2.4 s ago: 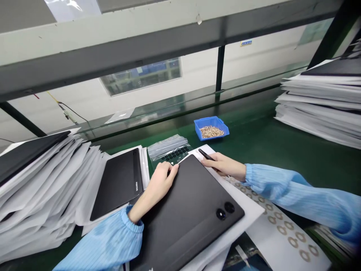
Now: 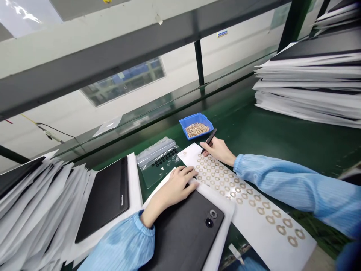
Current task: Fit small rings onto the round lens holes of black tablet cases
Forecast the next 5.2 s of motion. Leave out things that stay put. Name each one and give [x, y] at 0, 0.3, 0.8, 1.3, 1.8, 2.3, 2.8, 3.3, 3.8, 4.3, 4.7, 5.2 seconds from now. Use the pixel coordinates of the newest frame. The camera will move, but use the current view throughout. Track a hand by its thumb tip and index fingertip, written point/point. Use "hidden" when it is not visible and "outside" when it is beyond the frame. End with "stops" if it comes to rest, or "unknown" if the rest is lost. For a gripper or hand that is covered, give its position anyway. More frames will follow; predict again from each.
black tweezers: [209, 140] [210, 142] [219, 183] [220, 183] [221, 182] [225, 184] [226, 185] [229, 184] [229, 185] [232, 191] [232, 185] [228, 189]
left hand: [199, 183]/[201, 174] [199, 183]/[201, 174] [197, 211]/[206, 203] [198, 234]/[218, 225] [197, 233]/[218, 225] [197, 233]/[217, 222] [197, 231]/[217, 218] [201, 231]/[214, 216] [207, 236]/[216, 217] [207, 239]/[220, 220] [206, 236]/[217, 222] [206, 237]/[215, 224]
right hand: [200, 145]/[207, 146] [199, 146]/[206, 149] [208, 185]/[215, 189] [209, 185]/[216, 189] [210, 186]/[217, 190] [213, 192]/[218, 195] [214, 195]/[218, 197] [217, 191]/[219, 195] [217, 194]/[220, 196] [217, 200]/[221, 202] [221, 194]/[224, 199] [216, 198]/[220, 201]

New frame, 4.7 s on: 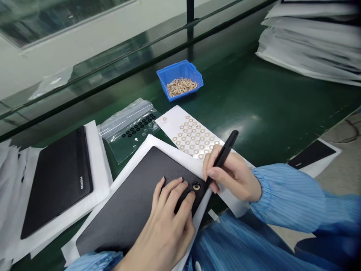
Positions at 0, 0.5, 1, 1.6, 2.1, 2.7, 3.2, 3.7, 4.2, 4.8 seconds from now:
black tweezers: [222, 157] [217, 162] [214, 166] [211, 163] [185, 43] [171, 55] [176, 59] [130, 103] [119, 128] [112, 126]
left hand: [186, 210]/[198, 195] [186, 211]/[196, 198] [187, 210]/[195, 197] [187, 210]/[196, 196] [188, 205]/[193, 192] [184, 197]/[190, 187] [188, 205]/[191, 190] [138, 154]/[136, 145] [134, 149]/[129, 141] [134, 149]/[129, 140]
right hand: [208, 170]/[210, 173] [201, 174]/[205, 175] [197, 179]/[201, 177] [196, 181]/[201, 172] [172, 50]/[179, 56] [164, 53]/[167, 67] [168, 68]/[169, 65] [127, 109]/[131, 109] [120, 138]/[119, 135] [118, 135]/[120, 134]

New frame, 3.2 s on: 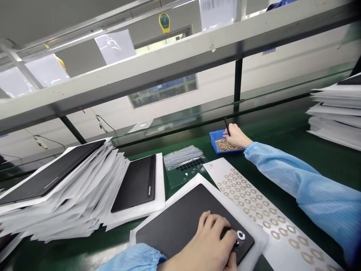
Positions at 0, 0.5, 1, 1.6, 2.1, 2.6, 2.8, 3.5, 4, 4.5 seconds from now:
black tweezers: [227, 129] [193, 149] [177, 162] [176, 159] [255, 211] [255, 220] [261, 250] [268, 225] [278, 226] [274, 224]
left hand: [231, 257]/[236, 239] [192, 184]/[192, 176] [184, 181]/[182, 173] [184, 181]/[182, 172] [210, 206]/[214, 198] [219, 220]/[226, 212] [218, 220]/[225, 210] [225, 243]/[245, 242] stops
right hand: [220, 133]/[221, 131] [190, 152]/[191, 152] [176, 168]/[175, 167] [178, 166]/[179, 166] [246, 236]/[251, 239] [240, 230]/[245, 235] [246, 238]/[249, 248] [244, 221]/[251, 225] [245, 224]/[254, 230] [246, 226]/[256, 232]

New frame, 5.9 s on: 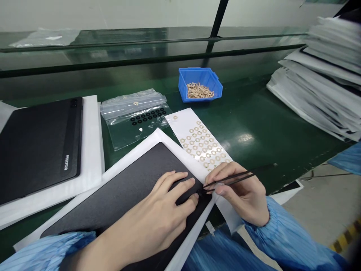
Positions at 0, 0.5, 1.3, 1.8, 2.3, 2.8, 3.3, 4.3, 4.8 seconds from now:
black tweezers: [237, 178] [235, 180] [238, 180] [240, 179] [237, 181] [236, 182] [204, 103] [173, 134] [197, 111]
black tablet case with white foam sheet: [130, 207] [130, 207] [130, 207] [130, 207] [130, 207] [130, 207] [130, 207] [153, 203] [156, 204]
small black lens ring: [201, 191] [201, 192] [200, 192] [200, 193] [200, 192] [200, 194] [199, 196] [200, 196] [221, 178]
left hand: [186, 211]/[199, 201] [185, 210]/[199, 201] [184, 210]/[196, 201] [185, 210]/[197, 201] [184, 210]/[196, 200] [184, 211]/[196, 202] [186, 211]/[196, 202] [148, 148]/[144, 140] [139, 144]/[126, 160]
right hand: [213, 187]/[214, 185] [210, 189]/[213, 188] [211, 189]/[213, 184] [213, 189]/[215, 185] [210, 190]/[213, 187] [213, 191]/[215, 187] [173, 130]/[181, 130] [164, 141]/[178, 145] [175, 129]/[188, 122]

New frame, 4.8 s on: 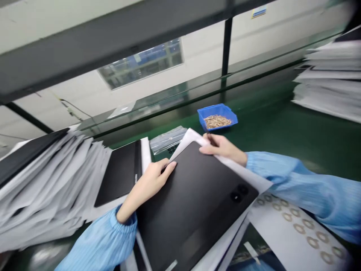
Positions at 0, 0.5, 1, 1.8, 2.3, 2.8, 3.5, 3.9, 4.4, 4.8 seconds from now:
black tweezers: [211, 140] [205, 147] [235, 128] [223, 146] [240, 170] [249, 176] [248, 177] [250, 178] [252, 178] [258, 180]
black tablet case with white foam sheet: [192, 207] [119, 165] [120, 171] [117, 172] stops
left hand: [178, 163]/[170, 175] [110, 152]/[106, 150] [128, 154]/[125, 153] [213, 179]/[216, 168] [212, 177]/[216, 168] [222, 230]/[239, 220] [223, 227]/[238, 217] [223, 228]/[240, 217] [224, 230]/[239, 212] [234, 224]/[240, 206]
right hand: [197, 152]/[208, 147] [195, 148]/[203, 158] [223, 118]/[225, 143] [210, 150]/[218, 151] [229, 169]/[233, 174] [236, 176]/[239, 180] [236, 178]/[241, 184] [238, 181]/[241, 186] [238, 182]/[243, 188] [243, 182]/[246, 187]

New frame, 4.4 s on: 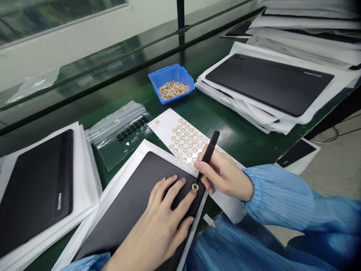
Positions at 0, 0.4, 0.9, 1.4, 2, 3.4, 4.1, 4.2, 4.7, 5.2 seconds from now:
black tweezers: [208, 155] [214, 157] [216, 161] [215, 165] [175, 51] [119, 135] [118, 133] [108, 133] [191, 172] [198, 172]
left hand: [185, 216]/[198, 193] [193, 208]/[198, 186] [190, 208]/[200, 190] [185, 208]/[189, 191] [185, 211]/[190, 193] [136, 157]/[131, 148] [134, 158]/[130, 149] [134, 158]/[130, 149] [157, 176]/[159, 161] [163, 181]/[167, 166]
right hand: [195, 163]/[200, 168] [199, 163]/[203, 166] [199, 171]/[202, 173] [202, 175]/[204, 181] [168, 61]/[167, 60] [116, 142]/[113, 137] [113, 139]/[115, 135] [112, 138]/[116, 135] [189, 187]/[193, 189] [193, 183]/[200, 186]

